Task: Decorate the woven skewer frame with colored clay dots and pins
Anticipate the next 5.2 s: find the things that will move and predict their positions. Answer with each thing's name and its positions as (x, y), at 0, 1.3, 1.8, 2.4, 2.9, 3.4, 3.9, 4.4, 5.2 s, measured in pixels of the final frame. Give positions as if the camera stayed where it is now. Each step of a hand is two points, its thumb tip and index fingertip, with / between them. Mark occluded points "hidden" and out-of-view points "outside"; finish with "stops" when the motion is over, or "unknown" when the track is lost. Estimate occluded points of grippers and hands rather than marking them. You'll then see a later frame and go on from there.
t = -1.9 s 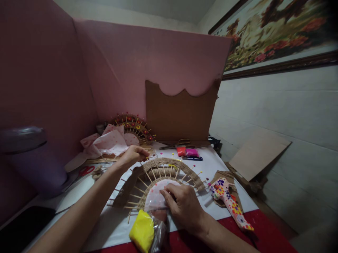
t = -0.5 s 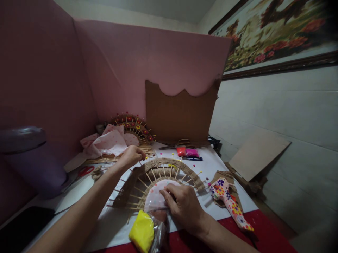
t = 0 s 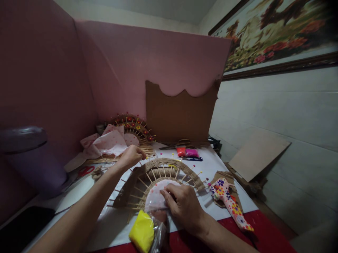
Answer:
bag of yellow clay: (143, 231) (148, 244) (136, 239) outside outside stops
bag of brown clay: (160, 221) (160, 221) (160, 221) (160, 221) (160, 221) (162, 228) (151, 202) (163, 172) (159, 181)
left hand: (140, 157)/(146, 159) outside/(164, 229) (148, 239)/(150, 216) outside/(143, 221) (145, 213)/(150, 210) (157, 216)/(155, 203) (149, 197)/(154, 190) (164, 192)/(169, 168) (154, 192)/(162, 173)
right hand: (164, 190)/(166, 200) (166, 187)/(170, 194) (162, 199)/(161, 204) (155, 222)/(159, 217) (161, 207)/(164, 206) (160, 211)/(163, 211) (160, 206)/(165, 210) (173, 182)/(176, 189) (164, 195)/(164, 198)

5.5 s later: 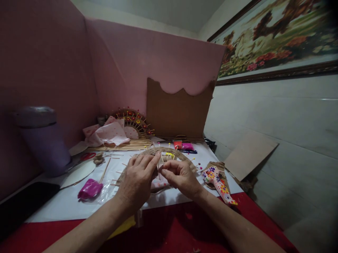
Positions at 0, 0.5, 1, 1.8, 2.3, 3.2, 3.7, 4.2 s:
bag of brown clay: (157, 168) (162, 164) (158, 167) (157, 171) (160, 180) (164, 174) (159, 167) (161, 174)
left hand: (154, 170)/(162, 154) (163, 174)/(161, 184) (159, 172)/(156, 184) (159, 173)/(155, 187) (151, 177)/(149, 187) (160, 174)/(163, 171) (152, 162)/(152, 161) (154, 164)/(152, 170)
right hand: (161, 172)/(162, 174) (165, 175)/(164, 175) (164, 175)/(162, 178) (164, 172)/(164, 172) (151, 196)/(156, 169) (160, 179)/(164, 173) (157, 173)/(162, 174) (170, 157)/(166, 169)

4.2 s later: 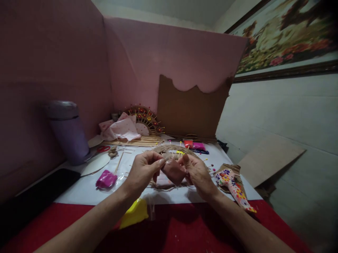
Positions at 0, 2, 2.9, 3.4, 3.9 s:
bag of brown clay: (174, 171) (176, 215) stops
bag of magenta clay: (107, 180) (101, 176) (158, 160) (129, 180) (112, 193)
left hand: (167, 160)/(164, 165) (97, 182)/(111, 165) (152, 170)/(160, 150) (122, 187)/(135, 173) (127, 184)/(135, 175)
right hand: (184, 155)/(178, 166) (178, 159)/(179, 168) (182, 165)/(182, 159) (182, 156)/(181, 154) (176, 163)/(176, 161)

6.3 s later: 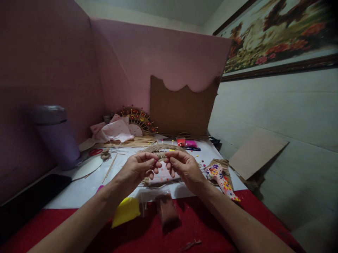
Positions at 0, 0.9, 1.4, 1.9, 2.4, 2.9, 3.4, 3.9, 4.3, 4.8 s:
left hand: (158, 161)/(158, 160) (146, 144)/(147, 147) (142, 139)/(139, 139) (144, 145)/(143, 143) (144, 146)/(144, 145) (145, 146)/(145, 145) (143, 146)/(146, 144) (136, 149)/(143, 147) stops
right hand: (170, 158)/(167, 155) (171, 156)/(167, 159) (162, 169)/(162, 172) stops

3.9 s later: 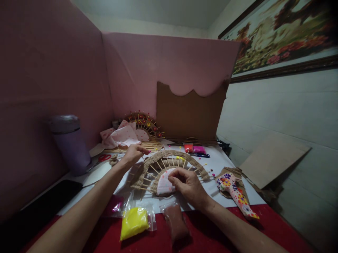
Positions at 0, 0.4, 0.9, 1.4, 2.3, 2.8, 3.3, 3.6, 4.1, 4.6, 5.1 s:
bag of brown clay: (176, 224) (176, 224) (176, 224) (176, 224) (176, 224) (176, 224) (176, 224) (176, 224) (172, 198) (168, 173) (161, 173)
left hand: (144, 155)/(150, 153) (143, 154)/(150, 152) (142, 153)/(150, 151) (141, 154)/(149, 151) (137, 140)/(140, 141) (155, 179)/(146, 196) (155, 190)/(158, 193) (147, 180)/(144, 191) outside/(185, 227) (175, 173)/(173, 166) (165, 167)/(163, 163)
right hand: (171, 178)/(170, 182) (170, 178)/(171, 182) (171, 178)/(171, 182) (171, 178)/(171, 182) (173, 173)/(174, 176) (178, 166)/(173, 171) (177, 167)/(173, 168) (175, 170)/(178, 178) (182, 166)/(177, 166) (184, 160)/(182, 166) (175, 174)/(175, 179)

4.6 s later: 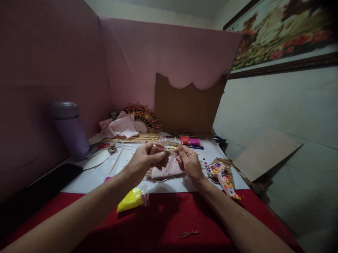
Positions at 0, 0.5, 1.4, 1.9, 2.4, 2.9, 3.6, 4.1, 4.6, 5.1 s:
bag of brown clay: (161, 157) (154, 158) (154, 158) (153, 158) (154, 158) (156, 155) (166, 156) (162, 160) (164, 155) (167, 161)
left hand: (167, 157)/(166, 153) (158, 152)/(157, 150) (158, 153)/(156, 151) (157, 152)/(154, 150) (157, 153)/(155, 151) (158, 154)/(151, 144) (164, 167)/(163, 173) (162, 166)/(161, 171) (157, 162)/(161, 154) (161, 165)/(166, 162)
right hand: (177, 148)/(175, 153) (167, 159)/(167, 164) (166, 161)/(166, 168) (165, 162)/(165, 170) (165, 161)/(167, 171) (168, 159)/(171, 168) (167, 167)/(166, 173) (169, 165)/(169, 173) (163, 167)/(172, 145) (167, 167)/(164, 155)

